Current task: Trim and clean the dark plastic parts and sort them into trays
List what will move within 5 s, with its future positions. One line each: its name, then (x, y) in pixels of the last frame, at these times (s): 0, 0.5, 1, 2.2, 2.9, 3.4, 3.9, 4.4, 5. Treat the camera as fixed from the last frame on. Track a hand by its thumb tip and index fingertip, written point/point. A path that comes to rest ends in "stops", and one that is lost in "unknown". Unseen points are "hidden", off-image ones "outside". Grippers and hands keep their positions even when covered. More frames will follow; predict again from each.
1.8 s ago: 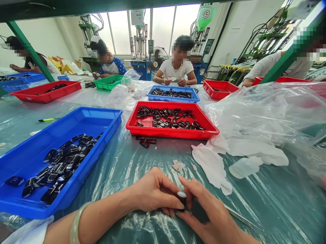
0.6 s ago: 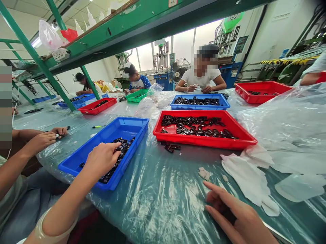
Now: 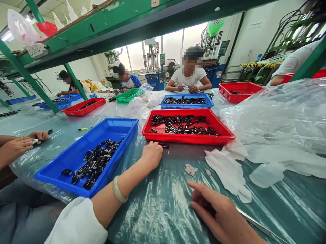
black plastic shell: (167, 156) (177, 164) (189, 184) (190, 185) (193, 190) (195, 196) stops
metal tweezers: (257, 224) (257, 224) (257, 224) (257, 224) (246, 171) (241, 172) (244, 182) (239, 193) (252, 185)
left hand: (162, 153)/(159, 151) (180, 162)/(180, 164) (195, 177)/(196, 186) (196, 185)/(198, 190) (198, 192)/(203, 197) (199, 198)/(206, 204) (198, 199)/(204, 208) (199, 197)/(202, 210) (199, 196)/(205, 206)
right hand: (196, 198)/(185, 184) (211, 192)/(202, 175) (252, 172)/(253, 165) unknown

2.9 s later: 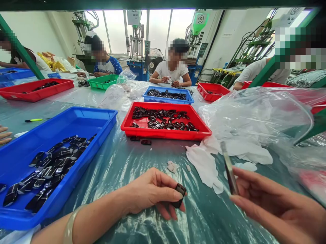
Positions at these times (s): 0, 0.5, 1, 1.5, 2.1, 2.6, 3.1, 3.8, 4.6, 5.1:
black plastic shell: (178, 195) (180, 202) (181, 202) (181, 202) (181, 201) (181, 200) (181, 193) (182, 200) (183, 203) (182, 203)
metal tweezers: (229, 171) (229, 174) (231, 185) (226, 197) (239, 188) (229, 179) (228, 177) (216, 173) (207, 178) (206, 178)
left hand: (184, 197)/(188, 200) (185, 204)/(190, 208) (184, 204)/(188, 212) (185, 203)/(186, 215) (185, 202)/(189, 209) (185, 202)/(189, 207) (184, 198)/(190, 201) (183, 217)/(193, 205) (184, 222)/(196, 207) (183, 222)/(194, 210)
right hand: (227, 193)/(221, 172) (202, 180)/(205, 173) (199, 191)/(199, 182) (196, 197)/(190, 190) (202, 186)/(200, 184) (203, 183)/(205, 181) (201, 181)/(202, 181) (203, 176)/(202, 170) (191, 185)/(194, 185) (190, 185)/(194, 186)

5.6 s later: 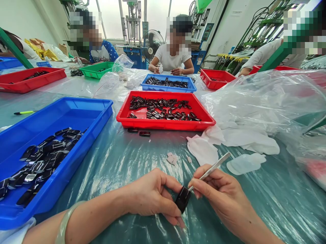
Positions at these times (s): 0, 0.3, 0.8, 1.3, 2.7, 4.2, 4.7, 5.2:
black plastic shell: (183, 199) (183, 200) (183, 200) (182, 200) (183, 195) (183, 196) (184, 192) (183, 195)
metal tweezers: (209, 171) (209, 171) (209, 172) (213, 171) (195, 202) stops
left hand: (183, 216)/(194, 204) (183, 217)/(193, 205) (183, 218)/(195, 203) (183, 219)/(190, 208) (185, 211)/(196, 204) (187, 212)/(192, 211) (185, 207)/(193, 207) (183, 211)/(191, 214)
right hand: (190, 179)/(194, 181) (191, 180)/(194, 181) (190, 180)/(194, 182) (195, 178)/(198, 180) (195, 193)/(178, 187) (193, 193)/(186, 195) (191, 194)/(187, 189) (189, 195)/(189, 199)

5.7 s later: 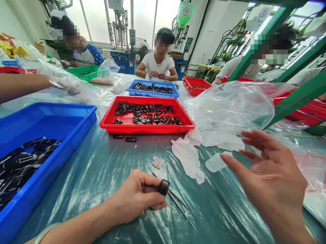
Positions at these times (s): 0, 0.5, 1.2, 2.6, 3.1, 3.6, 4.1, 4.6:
black plastic shell: (163, 188) (164, 188) (165, 192) (167, 198) (167, 200) (168, 202) (168, 202) (164, 197)
translucent squeeze bottle: (218, 161) (222, 153) (182, 171) (184, 178) (185, 180) (183, 179) (181, 174) (210, 150)
left hand: (168, 199)/(171, 196) (168, 201)/(173, 198) (168, 205)/(173, 205) (170, 213)/(175, 212) (169, 214)/(177, 215) (169, 216)/(175, 218) (170, 216)/(177, 214) (165, 203)/(173, 198)
right hand: (219, 153)/(246, 132) (211, 160)/(212, 153) (195, 164)/(182, 159) (199, 170)/(183, 167) (199, 174)/(183, 171) (197, 175)/(183, 172) (194, 168)/(181, 164) (203, 154)/(205, 153)

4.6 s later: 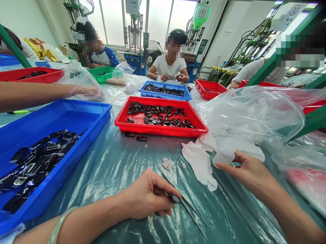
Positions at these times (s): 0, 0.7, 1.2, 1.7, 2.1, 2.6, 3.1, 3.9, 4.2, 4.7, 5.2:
black plastic shell: (174, 199) (174, 191) (173, 197) stops
left hand: (176, 205)/(183, 202) (181, 200)/(179, 201) (180, 207)/(181, 203) (178, 209)/(179, 205) (178, 208)/(179, 206) (178, 206)/(179, 206) (176, 207)/(178, 208) (176, 206)/(169, 209) (176, 208)/(168, 208) (177, 208)/(171, 210) (177, 208)/(178, 208)
right hand: (216, 161)/(218, 160) (220, 160)/(220, 150) (188, 166)/(181, 163) (190, 167)/(184, 169) (186, 198)/(175, 202) (185, 199)/(173, 201) (184, 201)/(171, 203) (162, 158)/(158, 161) (141, 144)/(142, 142) (174, 179)/(176, 182) (177, 197)/(170, 193)

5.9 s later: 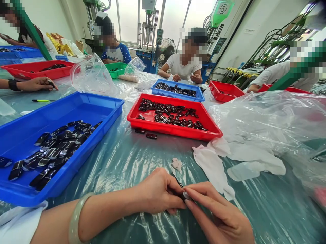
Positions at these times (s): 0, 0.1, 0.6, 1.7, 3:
right hand: (190, 201)/(180, 189) (191, 200)/(180, 190) (190, 199)/(186, 199) (193, 205)/(186, 199) (193, 202)/(185, 194)

